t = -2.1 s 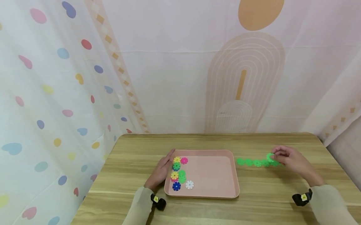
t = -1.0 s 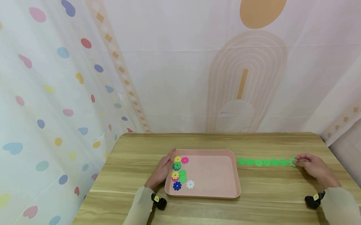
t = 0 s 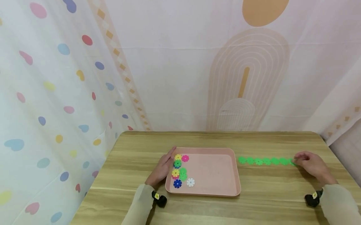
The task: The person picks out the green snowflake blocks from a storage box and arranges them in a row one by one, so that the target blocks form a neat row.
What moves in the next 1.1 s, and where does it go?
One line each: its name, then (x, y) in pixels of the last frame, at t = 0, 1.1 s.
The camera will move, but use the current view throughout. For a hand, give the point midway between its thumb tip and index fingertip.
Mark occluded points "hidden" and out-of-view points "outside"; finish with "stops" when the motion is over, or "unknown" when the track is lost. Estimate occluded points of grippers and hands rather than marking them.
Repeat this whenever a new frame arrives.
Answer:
right hand: (284, 157) (235, 143)

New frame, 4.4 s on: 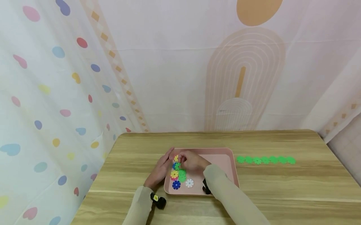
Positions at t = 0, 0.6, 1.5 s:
green snowflake block: (178, 166) (183, 166) (201, 155)
right hand: (172, 164) (177, 162) (194, 152)

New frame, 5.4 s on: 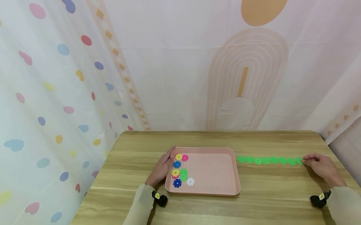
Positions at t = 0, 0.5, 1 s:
right hand: (294, 158) (295, 156) (273, 146)

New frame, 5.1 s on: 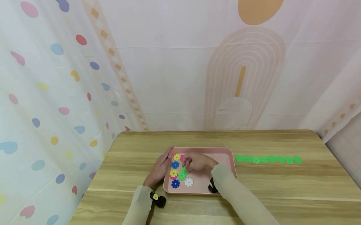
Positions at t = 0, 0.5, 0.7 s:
green snowflake block: (184, 171) (189, 166) (192, 164)
right hand: (176, 168) (181, 163) (183, 161)

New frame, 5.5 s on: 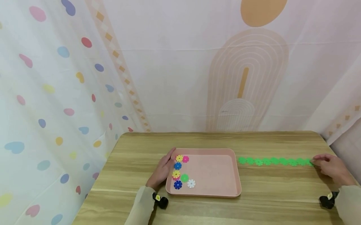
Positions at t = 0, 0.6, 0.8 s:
right hand: (303, 157) (276, 146) (266, 145)

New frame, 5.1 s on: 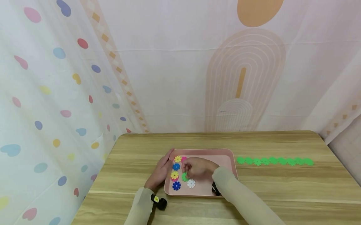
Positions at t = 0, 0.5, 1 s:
green snowflake block: (185, 177) (187, 173) (195, 164)
right hand: (178, 174) (179, 169) (185, 161)

